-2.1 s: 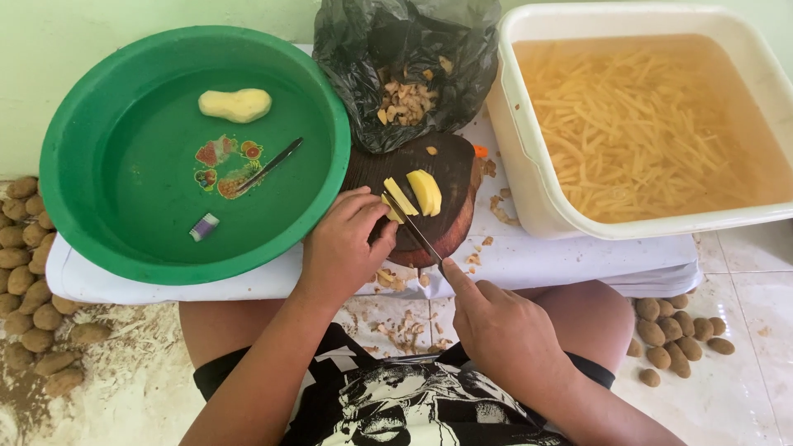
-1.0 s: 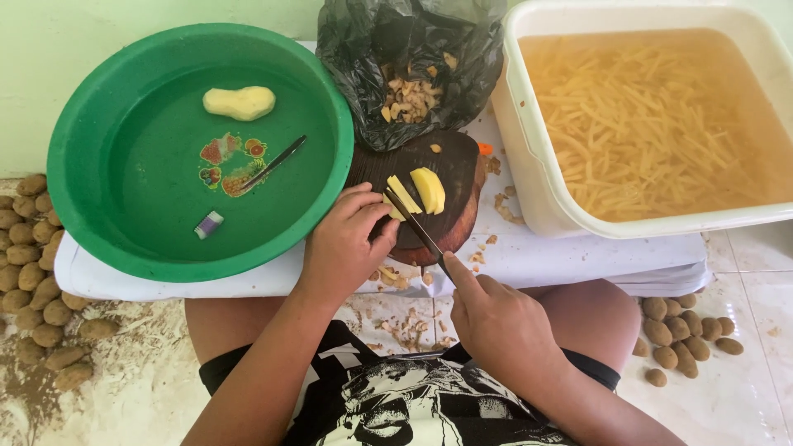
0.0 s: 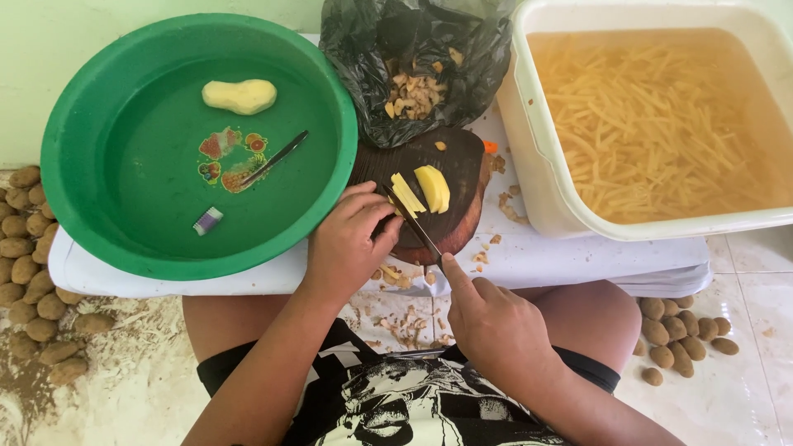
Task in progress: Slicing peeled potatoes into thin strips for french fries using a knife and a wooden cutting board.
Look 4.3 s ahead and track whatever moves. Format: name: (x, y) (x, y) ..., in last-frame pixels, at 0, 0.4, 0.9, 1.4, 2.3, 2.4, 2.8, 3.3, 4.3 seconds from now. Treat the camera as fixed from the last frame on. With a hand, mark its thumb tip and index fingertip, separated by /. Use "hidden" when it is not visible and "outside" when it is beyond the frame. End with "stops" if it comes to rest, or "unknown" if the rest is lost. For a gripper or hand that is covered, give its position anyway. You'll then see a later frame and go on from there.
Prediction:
black-handled kitchen knife: (425, 238) (431, 242) (457, 232) (445, 236) (448, 232) (447, 232) (445, 231) (442, 233) (451, 230)
left hand: (393, 222)/(392, 209) (390, 223)/(391, 212) (399, 229)/(396, 202) (405, 231)/(399, 200) (410, 234)/(404, 195) (411, 235)/(405, 197) (412, 235)/(402, 197) (408, 230)/(403, 194) (405, 234)/(403, 198)
right hand: (464, 297)/(454, 254) (462, 294)/(459, 250) (486, 293)/(488, 247) (475, 293)/(476, 249) (478, 288)/(481, 244) (477, 288)/(480, 244) (477, 288)/(478, 244) (473, 287)/(473, 244) (477, 282)/(480, 240)

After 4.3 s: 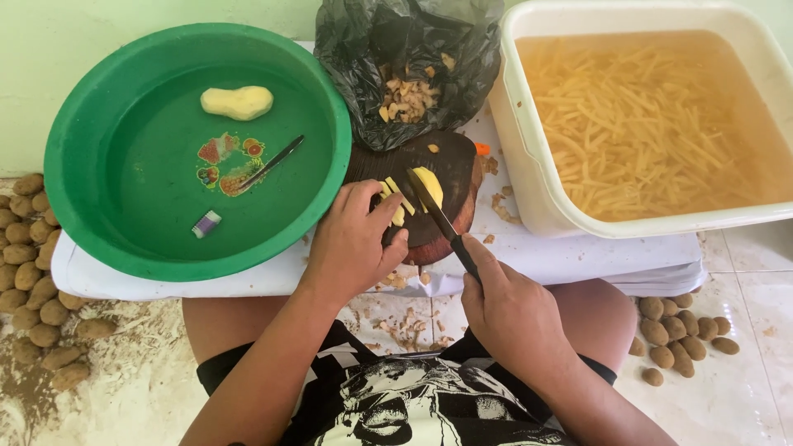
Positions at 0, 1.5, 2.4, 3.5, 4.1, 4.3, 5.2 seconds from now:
black-handled kitchen knife: (447, 229) (424, 239) (437, 243) (675, 170) (664, 175) (660, 173) (448, 222)
peeled potato slice: (422, 188) (422, 188) (422, 188) (422, 188) (421, 194) (419, 195) (402, 204)
left hand: (402, 234)/(400, 198) (397, 219)/(394, 216) (412, 240)/(417, 229) (408, 238)/(415, 219) (418, 220)/(415, 182) (417, 217)/(412, 200) (411, 230)/(395, 197)
right hand: (473, 280)/(476, 239) (465, 281)/(449, 249) (479, 286)/(459, 252) (690, 245)/(701, 199) (684, 244)/(694, 199) (681, 244)/(690, 198) (480, 282)/(476, 236)

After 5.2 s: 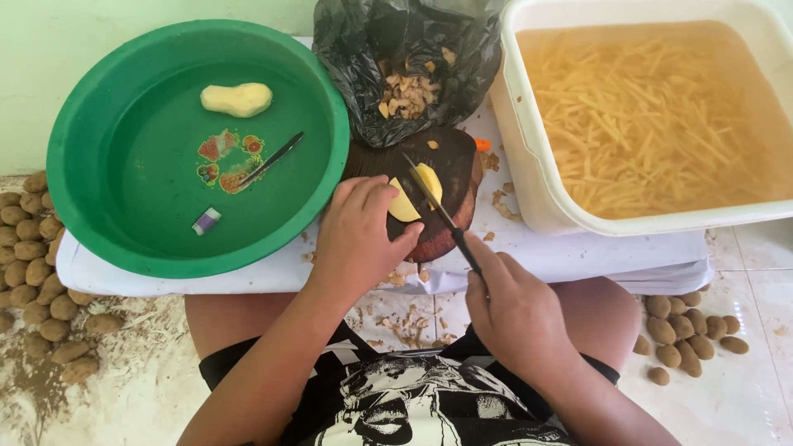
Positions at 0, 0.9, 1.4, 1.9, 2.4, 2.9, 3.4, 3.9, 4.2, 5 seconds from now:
black-handled kitchen knife: (447, 221) (427, 229) (427, 228) (428, 230) (431, 233) (430, 229) (427, 233) (425, 230) (423, 227) (429, 236)
right hand: (479, 280)/(476, 234) (462, 290)/(452, 247) (462, 294)/(453, 246) (462, 300)/(452, 249) (465, 299)/(457, 254) (464, 291)/(456, 248) (461, 296)/(454, 254) (456, 292)/(450, 248) (451, 288)/(448, 245) (459, 297)/(456, 256)

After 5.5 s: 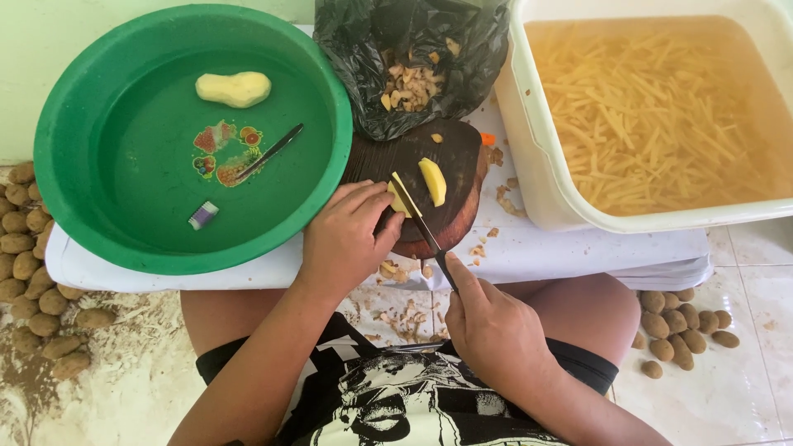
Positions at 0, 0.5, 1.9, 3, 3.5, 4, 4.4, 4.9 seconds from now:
right hand: (461, 296)/(457, 256) (461, 300)/(458, 257) (460, 291)/(460, 246) (469, 278)/(460, 236) (458, 290)/(454, 246) (452, 292)/(452, 246) (460, 288)/(460, 242) (474, 307)/(471, 260)

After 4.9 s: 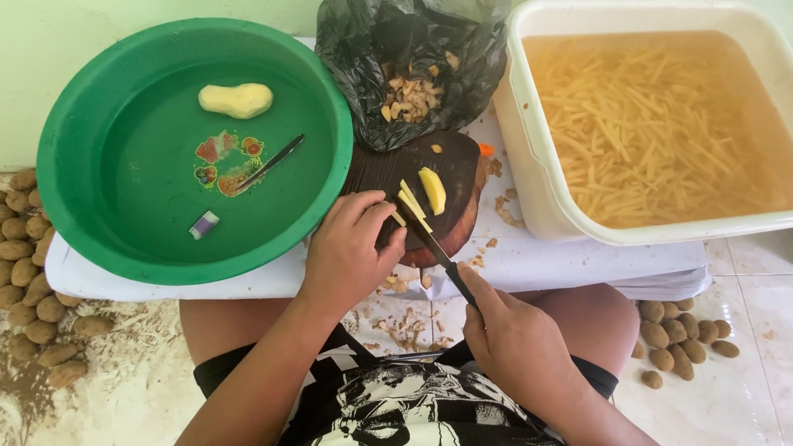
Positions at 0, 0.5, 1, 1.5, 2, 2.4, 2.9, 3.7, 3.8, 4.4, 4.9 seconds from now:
black-handled kitchen knife: (437, 251) (444, 250) (458, 238) (466, 231) (467, 235) (463, 238) (465, 234) (428, 235) (425, 238) (418, 243) (417, 245)
peeled potato slice: (410, 209) (409, 220) (401, 224) (398, 215) (403, 212) (402, 206) (403, 193) stops
left hand: (396, 231)/(391, 206) (388, 228)/(403, 207) (381, 232)/(393, 215) (374, 237)/(385, 215) (381, 229)/(394, 205) (378, 242)/(391, 216) (378, 233)/(385, 217) (396, 247)/(380, 216) (398, 245)/(381, 216) stops
right hand: (474, 313)/(470, 267) (493, 303)/(464, 267) (498, 297)/(481, 258) (510, 291)/(496, 252) (504, 292)/(494, 249) (496, 294)/(490, 254) (499, 292)/(495, 250) (460, 288)/(452, 246) (457, 292)/(451, 250) (450, 296)/(444, 256) (453, 301)/(445, 259)

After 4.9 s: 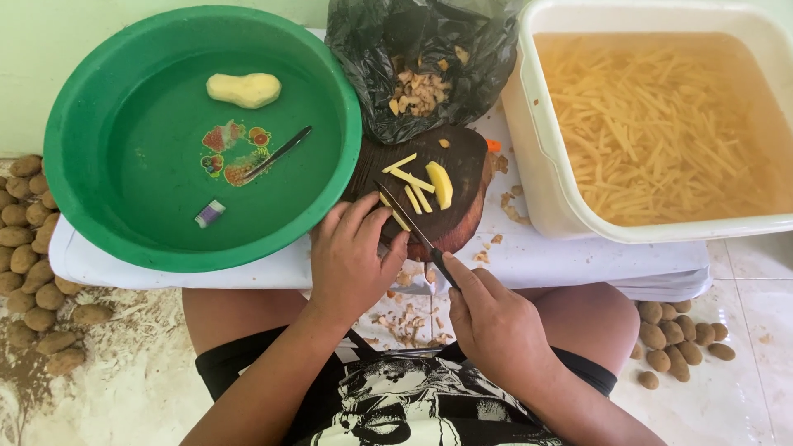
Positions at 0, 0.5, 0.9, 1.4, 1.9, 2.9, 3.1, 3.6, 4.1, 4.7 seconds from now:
black-handled kitchen knife: (424, 240) (420, 242) (426, 246) (439, 258) (456, 259) (430, 253) (446, 236) (435, 241) (426, 248) (422, 248)
left hand: (401, 235)/(388, 209) (399, 237)/(387, 210) (399, 237)/(387, 210) (406, 240)/(390, 207) (409, 239)/(390, 210) (376, 164)/(389, 152) (381, 217)/(396, 202) (394, 233)/(393, 213) (397, 237)/(388, 212) (397, 240)/(387, 214)
right hand: (458, 297)/(452, 256) (455, 298)/(448, 257) (457, 298)/(454, 257) (480, 323)/(477, 276) (493, 323)/(493, 280) (468, 309)/(463, 266) (478, 291)/(474, 249) (468, 298)/(465, 258) (456, 301)/(449, 260) (456, 305)/(449, 263)

